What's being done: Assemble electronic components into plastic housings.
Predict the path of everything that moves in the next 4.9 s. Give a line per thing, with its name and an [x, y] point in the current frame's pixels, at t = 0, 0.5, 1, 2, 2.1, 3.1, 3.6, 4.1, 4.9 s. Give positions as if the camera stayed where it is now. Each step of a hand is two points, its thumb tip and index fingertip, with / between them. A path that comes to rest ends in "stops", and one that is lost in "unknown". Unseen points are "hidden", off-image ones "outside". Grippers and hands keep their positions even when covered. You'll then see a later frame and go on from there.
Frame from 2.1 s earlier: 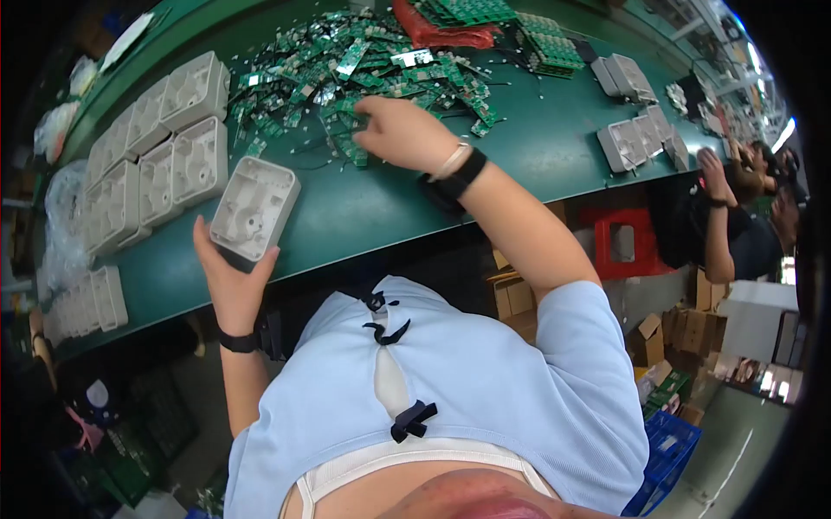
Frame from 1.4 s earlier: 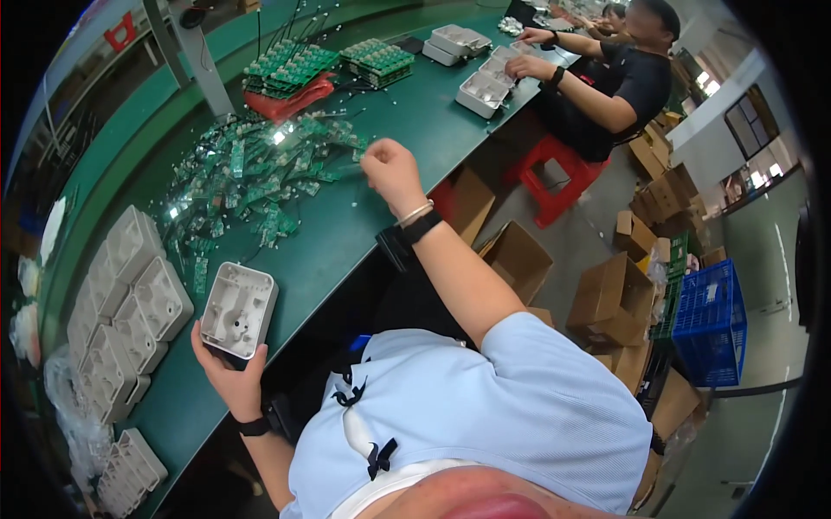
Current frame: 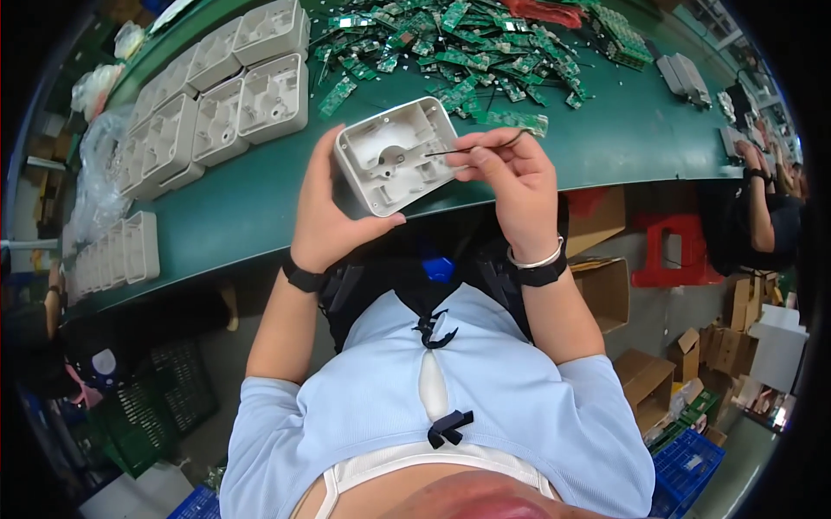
white plastic housing: [399, 156] [383, 161] [381, 158] hidden hidden [381, 166] [381, 168] [380, 166] [373, 157]
green circuit board with wire: [514, 122] [444, 127] [426, 133] [408, 140] [406, 139] [384, 148] [378, 146] [377, 141] [395, 180]
right hand: [479, 149]/[475, 137] [417, 171]/[412, 159] [412, 171]/[407, 161] [412, 178]/[406, 171] [411, 176]/[405, 170] [431, 143]/[417, 128] [421, 148]/[403, 140] [423, 156]/[409, 147] [406, 194]/[396, 180]

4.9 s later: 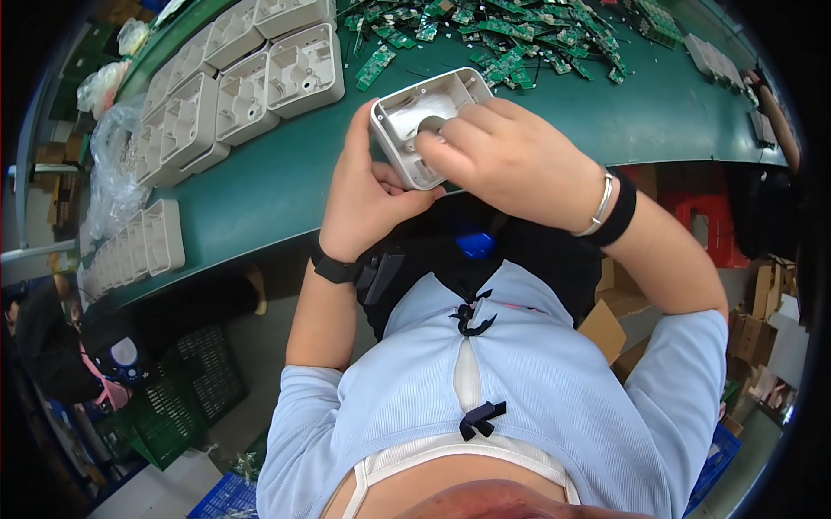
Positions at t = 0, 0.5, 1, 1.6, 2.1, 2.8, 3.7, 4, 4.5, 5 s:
white plastic housing: [431, 127] [436, 128] [427, 128] [416, 132] [678, 109] [716, 109] stops
green circuit board with wire: [445, 154] [459, 181] [449, 187] [453, 188] hidden hidden hidden hidden hidden hidden
white plastic housing: [188, 118] [188, 118] [188, 118] [188, 118] [188, 118] [184, 120] [446, 179] [442, 170] [479, 155] [496, 150]
white plastic housing: [152, 144] [152, 144] [152, 144] [152, 144] [152, 144] [149, 142] [371, 122] [368, 117] [375, 118] [375, 118]
green circuit board with wire: hidden hidden hidden hidden hidden hidden [495, 79] [567, 59] [581, 81] [580, 68]
left hand: [438, 192]/[378, 105] [437, 186]/[377, 106] [436, 192]/[378, 107] [428, 199]/[376, 107] [177, 152]/[144, 142] [185, 155]/[155, 165] [437, 253]/[404, 203] [439, 239]/[405, 193] [458, 227]/[438, 175] [477, 220]/[457, 136]
right hand: [458, 168]/[448, 153] [462, 192]/[464, 177] [459, 187]/[458, 176] [458, 180]/[453, 169] [672, 153]/[670, 143] [722, 129]/[721, 122] [465, 46]/[462, 32] [590, 46]/[569, 36] [596, 95]/[580, 87] [612, 55]/[602, 44]

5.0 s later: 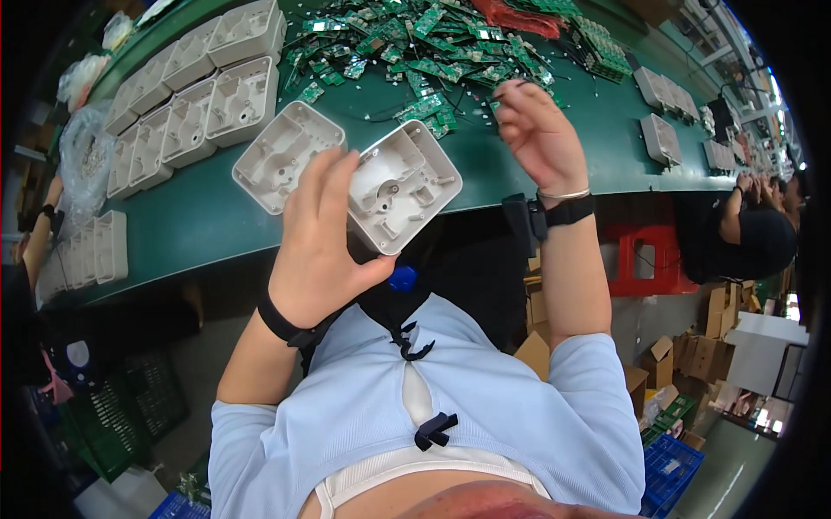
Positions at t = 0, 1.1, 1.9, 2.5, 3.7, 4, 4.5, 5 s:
white plastic housing: [401, 187] [399, 176] [393, 178] [387, 180] [636, 135] stops
white plastic housing: [287, 156] [287, 156] [287, 156] [287, 156] [294, 159] [291, 163] [329, 186] [333, 182]
green circuit board with wire: [500, 104] [454, 149] [437, 215] [417, 241] hidden hidden hidden hidden
green circuit board with wire: hidden hidden hidden hidden [505, 119] [505, 119] [505, 119] [522, 114]
left hand: [382, 253]/[362, 173] [397, 245]/[359, 145] [390, 251]/[345, 154] [388, 254]/[340, 157] [295, 215]/[228, 153] [301, 214]/[226, 154] [329, 240]/[259, 166] [329, 237]/[268, 162]
right hand: [535, 89]/[526, 79] [408, 209]/[408, 198] [450, 229]/[441, 225] [422, 236]/[414, 215] [653, 165]/[646, 153] [644, 147]/[640, 133] [505, 101]/[502, 88] [547, 120]/[534, 112]

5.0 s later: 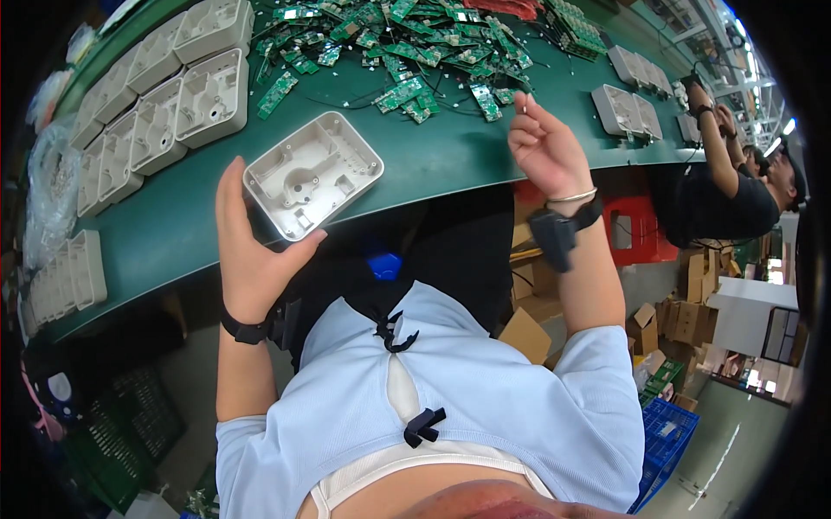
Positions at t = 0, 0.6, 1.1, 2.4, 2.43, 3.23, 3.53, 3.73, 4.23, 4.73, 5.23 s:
white plastic housing: [313, 175] [316, 179] [312, 174] [315, 179] [314, 179] [313, 183] [313, 180] [312, 180] [311, 184] [319, 182] [332, 182]
green circuit board with wire: [501, 95] [477, 93] [401, 93] [361, 129] [360, 130] [355, 127] [365, 135] [367, 140] [346, 220] [353, 229] [360, 244]
left hand: [312, 233]/[243, 160] [325, 236]/[253, 164] [330, 229]/[252, 166] [341, 233]/[259, 166] [340, 234]/[258, 166] [330, 238]/[256, 168] [325, 237]/[254, 168] [324, 237]/[253, 166] [323, 235]/[248, 167] [332, 236]/[258, 165] [342, 245]/[268, 165]
right hand: [528, 100]/[513, 92] [483, 96]/[467, 91] [362, 144]/[359, 129] [332, 198]/[330, 187] [332, 200]/[331, 188] [343, 192]/[340, 174] [360, 154]/[359, 122] [364, 161]/[364, 128] [353, 217]/[341, 200] [358, 249]/[351, 233] [374, 232]/[358, 222]

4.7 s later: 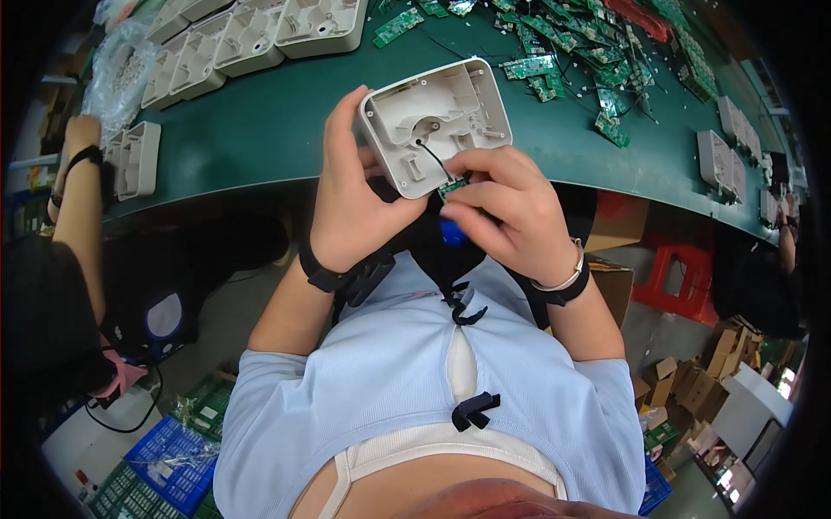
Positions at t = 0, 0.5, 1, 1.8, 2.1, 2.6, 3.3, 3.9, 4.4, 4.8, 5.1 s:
white plastic housing: [435, 127] [450, 132] [686, 152] [719, 169] [727, 173] stops
green circuit board with wire: [454, 187] [457, 204] hidden hidden hidden hidden hidden hidden hidden hidden hidden
white plastic housing: [321, 21] [321, 21] [321, 21] [332, 47] [395, 115] [420, 124] [481, 130] [495, 137] [490, 140] [486, 140] [485, 135]
white plastic housing: [248, 36] [248, 36] [248, 36] [260, 49] [317, 81] [341, 83] [344, 91] stops
green circuit board with wire: [610, 130] [610, 130] [610, 130] [610, 130] [610, 130] [609, 126] [580, 138] [551, 126] [519, 121] [523, 129] [507, 192]
left hand: [428, 187]/[368, 91] [438, 200]/[379, 94] [316, 52]/[273, 13] [321, 102]/[280, 78] [379, 187]/[343, 142] [411, 200]/[379, 150] [448, 204]/[452, 137] [463, 201]/[459, 93] [465, 208]/[445, 105] [457, 208]/[440, 103] [457, 204]/[433, 99]
right hand: [454, 209]/[456, 190] [475, 196]/[465, 181] [693, 199]/[693, 188] [725, 200]/[723, 189] [693, 149]/[696, 131] [643, 133]/[640, 127] [531, 158]/[533, 146] [503, 164]/[507, 152] [518, 163]/[520, 150] [536, 145]/[554, 126] [522, 198]/[527, 190]

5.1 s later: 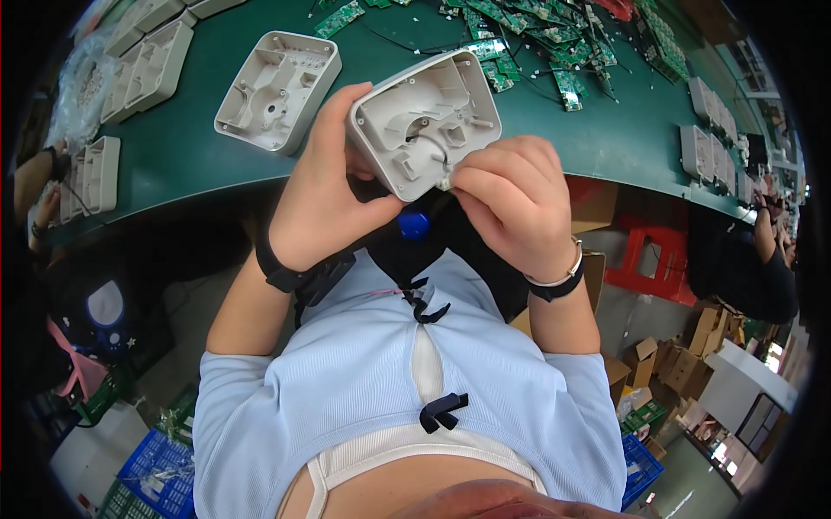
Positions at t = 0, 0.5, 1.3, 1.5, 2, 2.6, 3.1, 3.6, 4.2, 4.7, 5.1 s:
white plastic housing: [423, 123] [428, 134] [429, 129] [434, 141] [660, 141] [681, 145] [692, 149] stops
white plastic housing: [278, 92] [278, 92] [278, 92] [278, 92] [278, 92] [282, 89] [355, 114] [375, 116] [378, 116] [395, 118] [396, 116]
green circuit board with wire: [445, 180] [448, 192] [433, 209] [410, 229] hidden hidden hidden hidden hidden hidden hidden
green circuit board with wire: hidden hidden hidden hidden hidden hidden hidden hidden [515, 57] [488, 99] [459, 104]
left hand: [398, 196]/[368, 91] [402, 199]/[376, 92] [404, 205]/[366, 97] [407, 227]/[365, 104] [224, 139]/[160, 109] [275, 147]/[205, 95] [330, 188]/[253, 91] [337, 175]/[281, 78] [345, 181]/[295, 85] [392, 194]/[326, 86] [398, 197]/[332, 88]
right hand: [465, 185]/[465, 177] [449, 206]/[455, 185] [437, 199]/[444, 180] [445, 221]/[449, 200] [655, 170]/[657, 163] [686, 173]/[686, 166] [607, 92]/[612, 77] [602, 15]/[593, 15] [550, 51]/[541, 42] [420, 141]/[424, 130] [403, 154]/[401, 145]

